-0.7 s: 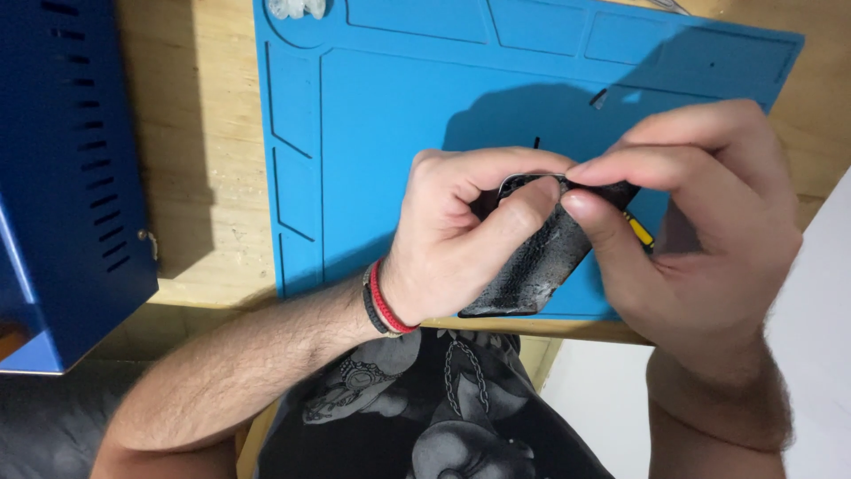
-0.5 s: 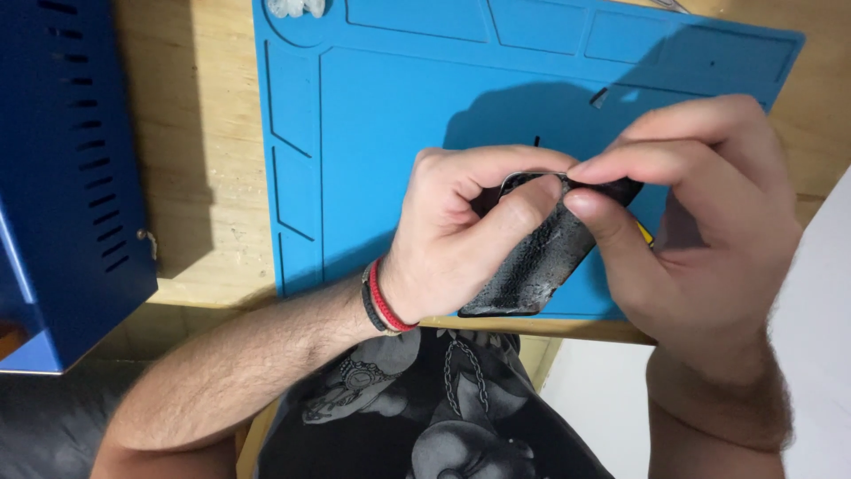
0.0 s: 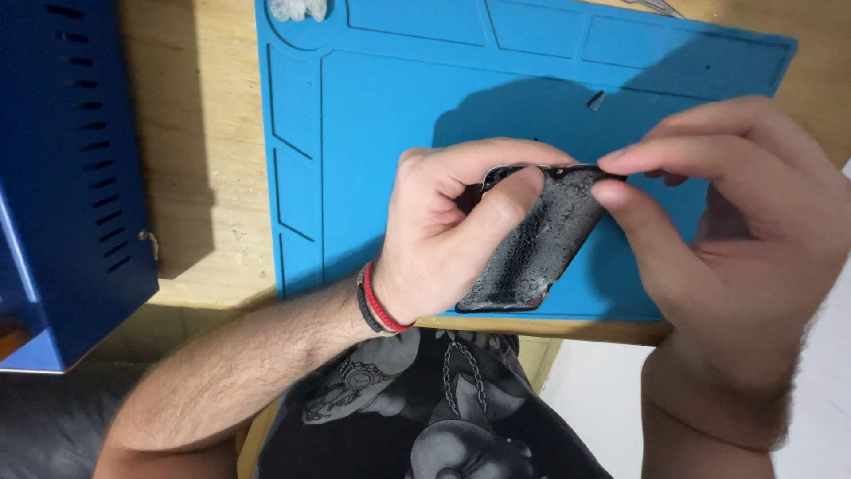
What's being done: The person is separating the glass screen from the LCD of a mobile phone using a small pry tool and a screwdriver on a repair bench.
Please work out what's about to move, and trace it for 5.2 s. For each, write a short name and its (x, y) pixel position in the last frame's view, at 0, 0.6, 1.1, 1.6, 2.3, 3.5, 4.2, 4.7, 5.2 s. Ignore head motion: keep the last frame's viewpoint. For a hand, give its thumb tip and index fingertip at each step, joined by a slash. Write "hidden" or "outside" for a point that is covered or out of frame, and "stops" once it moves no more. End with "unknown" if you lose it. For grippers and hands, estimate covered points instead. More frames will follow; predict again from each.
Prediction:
cracked phone screen assembly: (535, 239) (540, 245) (612, 266) (587, 276) (564, 260) (531, 283) (539, 274) (568, 322) (564, 304)
left hand: (531, 171)/(571, 169) (543, 182)/(586, 181) (615, 278)/(683, 241) (632, 399)/(697, 338) (598, 351)/(641, 327) (583, 317)/(599, 283) (591, 282)/(611, 71) (595, 391)/(667, 194) (603, 280)/(664, 191)
right hand: (593, 160)/(614, 156) (613, 158)/(627, 170) (707, 197)/(724, 238) (682, 304)/(751, 310) (674, 305)/(696, 302) (573, 320)/(644, 254) (639, 220)/(655, 220) (643, 285)/(670, 282) (603, 278)/(640, 272)

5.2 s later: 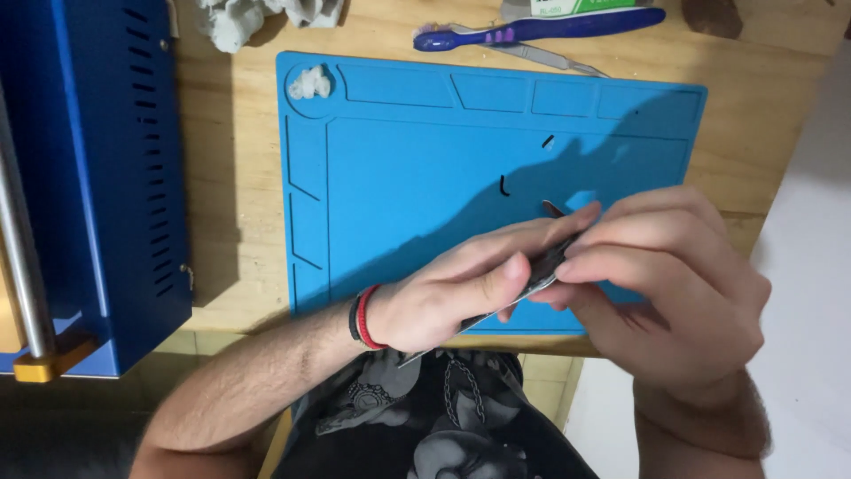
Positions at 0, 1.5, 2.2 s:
cracked phone screen assembly: (512, 295) (510, 297) (497, 314)
left hand: (525, 267)/(591, 204) (523, 257)/(592, 211) (522, 250)/(599, 259)
right hand: (540, 273)/(568, 266) (539, 268)/(575, 260) (548, 280)/(573, 245)

